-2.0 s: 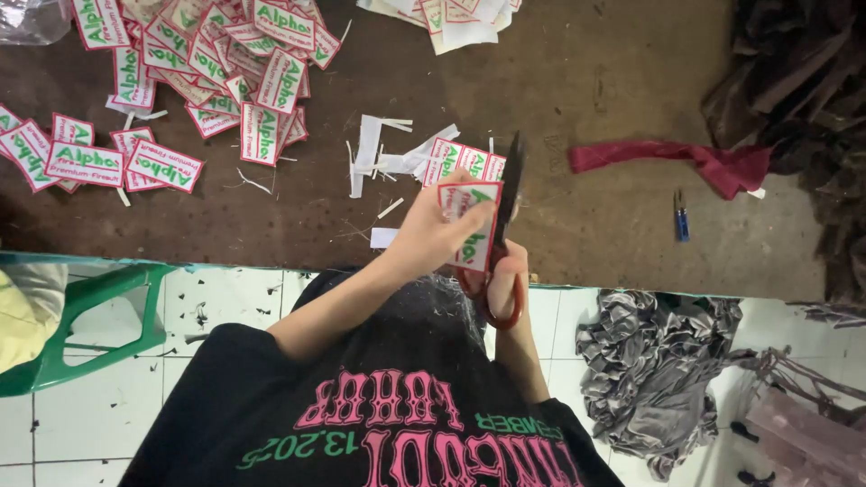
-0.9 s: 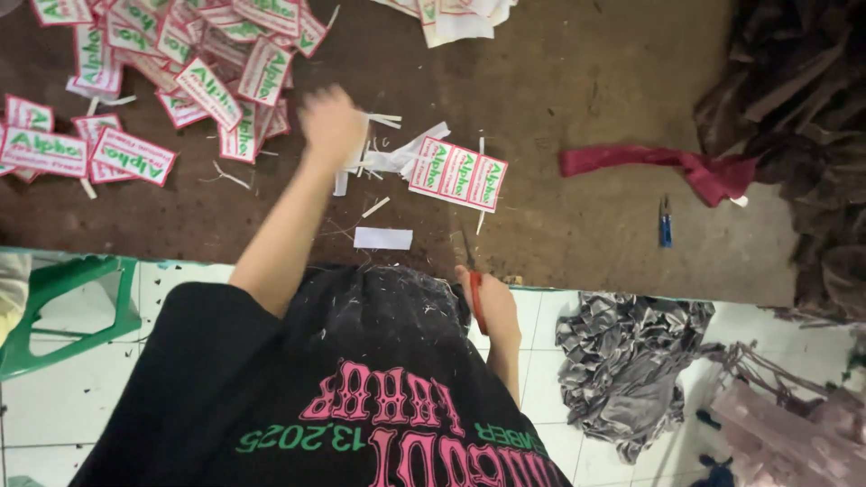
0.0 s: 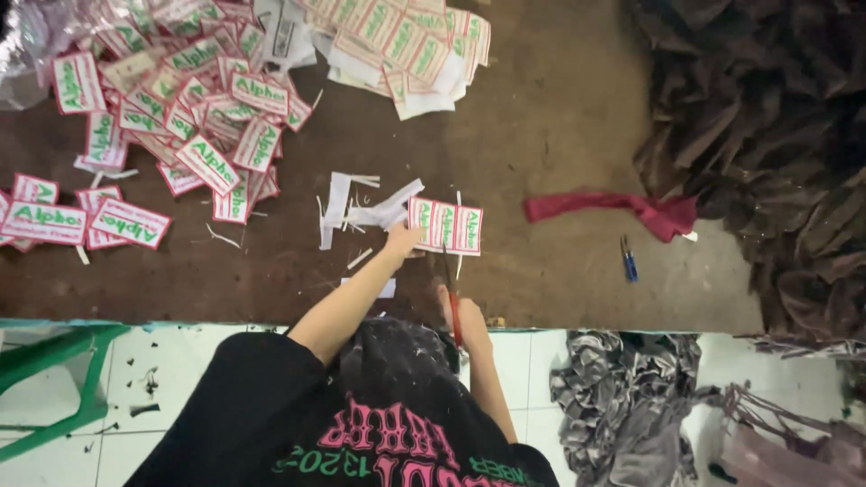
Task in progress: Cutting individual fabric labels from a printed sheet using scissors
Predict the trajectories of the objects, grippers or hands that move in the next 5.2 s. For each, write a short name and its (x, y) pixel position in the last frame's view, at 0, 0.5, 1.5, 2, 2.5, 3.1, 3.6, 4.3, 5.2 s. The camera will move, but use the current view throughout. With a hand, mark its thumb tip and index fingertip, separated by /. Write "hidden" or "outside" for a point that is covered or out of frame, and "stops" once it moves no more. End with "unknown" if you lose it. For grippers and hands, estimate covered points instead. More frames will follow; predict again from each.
red-handled scissors: (452, 294) (480, 291) (483, 301) (487, 301) (487, 306) (479, 302) (472, 300) (471, 300) (469, 307)
printed strip of Alpha labels: (445, 227) (453, 216) (510, 208) (515, 214) (522, 229) (516, 229) (502, 231) (506, 234) (486, 227)
left hand: (432, 230)/(420, 224) (439, 216)/(431, 202) (465, 219)/(471, 208) (470, 219)/(478, 209) (479, 225)/(489, 218) (473, 228)/(484, 221) (467, 235)/(479, 231) (477, 244)/(480, 234) (474, 252)/(473, 231)
right hand: (439, 284)/(444, 317) (482, 289)/(458, 309) (499, 338)/(462, 330) (504, 342)/(469, 336) (502, 339)/(463, 334) (502, 334)/(455, 333) (487, 322)/(449, 332) (487, 325)/(446, 330) (489, 334)/(438, 328)

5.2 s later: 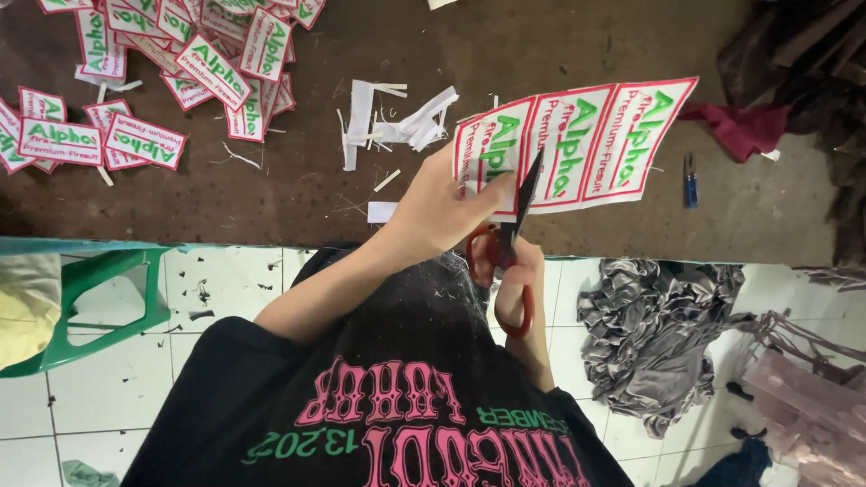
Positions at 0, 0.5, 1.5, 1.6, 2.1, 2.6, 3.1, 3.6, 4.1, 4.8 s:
red-handled scissors: (506, 241) (506, 234) (516, 228) (519, 226) (513, 228) (508, 223) (498, 209) (505, 197) (568, 194) (511, 231)
printed strip of Alpha labels: (567, 149) (569, 146) (600, 161) (602, 169) (594, 167) (581, 161) (559, 151) (521, 187) (483, 224) (483, 224)
single Alpha fabric label: hidden hidden (485, 185) (489, 193) (486, 199) (478, 198) (469, 188) (457, 161) (500, 168) (451, 138)
left hand: (520, 177)/(520, 150) (518, 177)/(522, 152) (506, 159)/(494, 162) (509, 168)/(495, 173) (507, 180)/(495, 184) (500, 181)/(491, 180) (486, 171)/(480, 170) (468, 136)/(466, 143) (506, 172)/(514, 167) (505, 159)/(502, 164)
right hand: (529, 274)/(469, 260) (500, 248)/(476, 253) (514, 265)/(479, 259) (523, 259)/(481, 264) (520, 255)/(489, 259) (516, 256)/(476, 256) (504, 239)/(470, 250) (534, 205)/(462, 229) (522, 193)/(510, 194) (529, 273)/(469, 247)

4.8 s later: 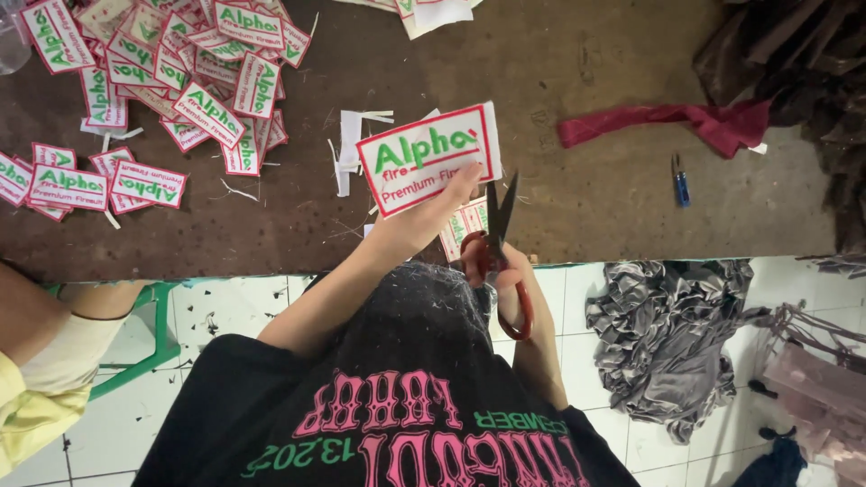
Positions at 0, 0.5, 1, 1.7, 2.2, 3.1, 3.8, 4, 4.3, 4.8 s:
red-handled scissors: (495, 243) (491, 246) (489, 245) (483, 243) (481, 236) (486, 233) (524, 220) (526, 221) (540, 230) (551, 219)
single Alpha fabric label: (428, 160) (437, 179) (437, 181) (436, 193) (430, 202) (440, 203) (443, 212) (455, 243) (469, 267) (443, 155)
left hand: (480, 175)/(478, 180) (486, 198)/(474, 196) (489, 203)/(478, 188) (485, 210)/(481, 204) (489, 222)/(484, 216) (490, 229)/(483, 227) (492, 245)/(481, 243) (477, 271)/(480, 251) (430, 266)/(459, 262) (465, 178)/(486, 163)
right hand: (513, 283)/(458, 262) (510, 283)/(468, 275) (504, 283)/(465, 271) (499, 266)/(469, 278) (494, 269)/(464, 279) (502, 264)/(469, 273) (504, 225)/(481, 237) (478, 237)/(479, 235) (498, 259)/(507, 240) (559, 248)/(502, 236)

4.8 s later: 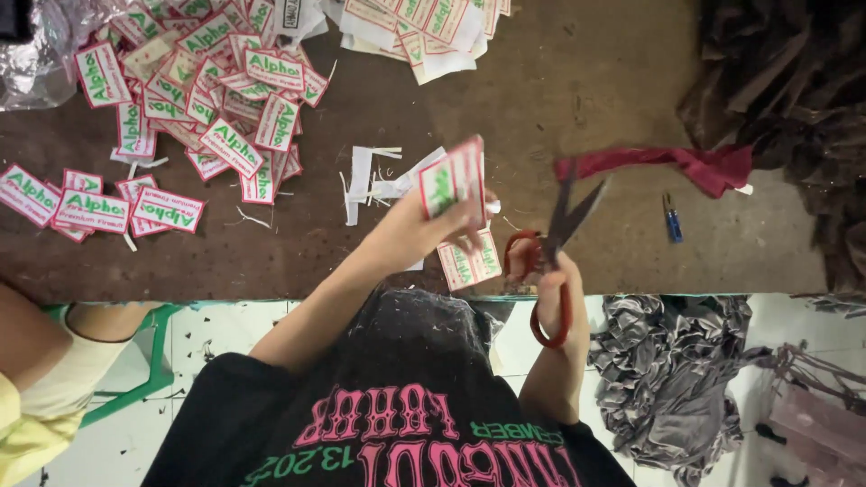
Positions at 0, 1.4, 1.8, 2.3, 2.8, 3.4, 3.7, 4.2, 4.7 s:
red-handled scissors: (552, 245) (510, 270) (509, 271) (509, 270) (502, 269) stops
single Alpha fabric label: (453, 185) (476, 198) (475, 198) (474, 197) (466, 195) (464, 195) (462, 204) (460, 211) (470, 226)
left hand: (473, 206)/(492, 193) (490, 223)/(486, 227) (490, 227)/(488, 228) (488, 227)/(488, 230) (484, 228)/(481, 237) (480, 227)/(480, 224) (478, 219)/(475, 218) (481, 222)/(479, 220) (486, 239)/(483, 243)
right hand: (560, 271)/(506, 261) (535, 314)/(485, 292) (531, 314)/(487, 297) (531, 314)/(486, 297) (521, 318)/(483, 300) (511, 310)/(478, 297) (507, 307)/(475, 294) (498, 308)/(473, 296) (502, 303)/(479, 304)

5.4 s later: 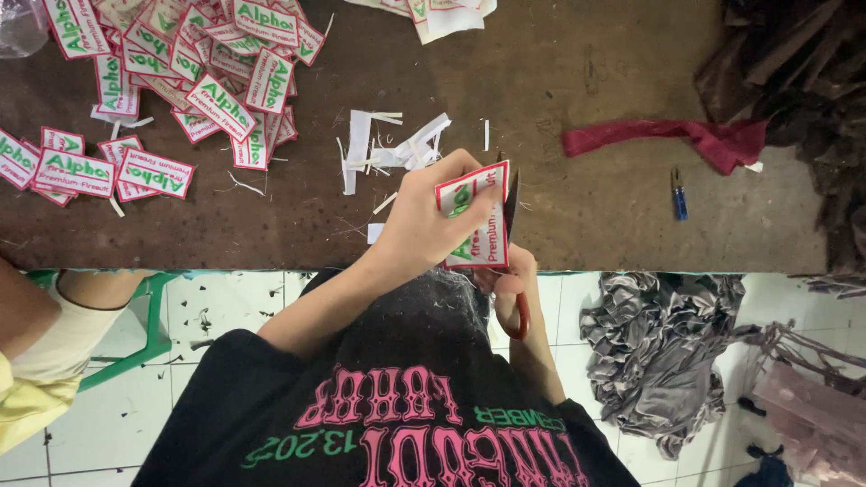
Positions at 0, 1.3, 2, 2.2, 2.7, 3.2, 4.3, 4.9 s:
red-handled scissors: (506, 246) (508, 242) (500, 241) (509, 234) (460, 246) (479, 259) (491, 249) (492, 249)
printed strip of Alpha labels: (469, 236) (469, 236) (469, 236) (469, 236) (469, 236) (469, 236) (496, 166) (473, 129)
single Alpha fabric label: (475, 216) (477, 236) (464, 230) (459, 217) (230, 55) (265, 76) stops
left hand: (494, 198)/(491, 194) (498, 220)/(496, 212) (487, 211)/(486, 207) (483, 201)/(481, 195) (256, 61)/(189, 39) (445, 232)/(429, 246) (463, 138)/(479, 140) (461, 137)/(466, 129)
right hand: (511, 280)/(486, 280) (493, 251)/(485, 280) (470, 257)/(476, 272) (489, 231)/(477, 259) (442, 253)/(470, 274) (466, 252)/(471, 280) (485, 280)/(464, 256) (485, 270)/(469, 257)

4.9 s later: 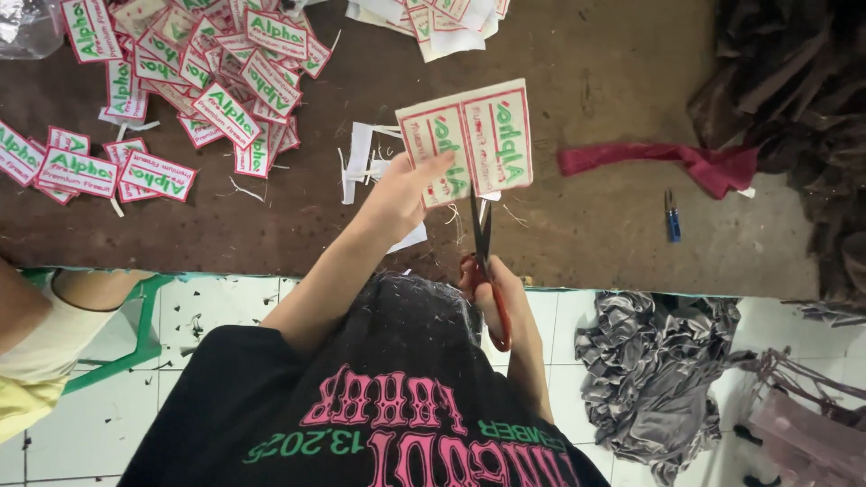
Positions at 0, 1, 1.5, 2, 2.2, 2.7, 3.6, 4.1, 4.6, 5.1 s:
red-handled scissors: (483, 260) (472, 254) (474, 257) (481, 256) (480, 258) (474, 248) stops
printed strip of Alpha labels: (467, 142) (455, 153) (461, 157) (471, 153) (474, 161) (475, 168) (474, 190) (477, 201) (472, 202) (477, 209)
left hand: (455, 150)/(461, 142) (447, 159)/(459, 149) (450, 162)/(464, 153) (464, 176)/(467, 154) (472, 183)/(474, 163) (473, 187)/(481, 169) (476, 178)/(474, 168) (475, 191)/(471, 183) (475, 190)/(467, 184) (476, 198)/(471, 190)
right hand: (475, 280)/(460, 268) (483, 281)/(450, 278) (487, 285)/(454, 282) (489, 284)/(465, 288) (486, 291)/(463, 285) (485, 280)/(451, 276) (483, 272)/(449, 265) (480, 266)/(443, 264) (482, 253)/(439, 253) (483, 249)/(445, 276)

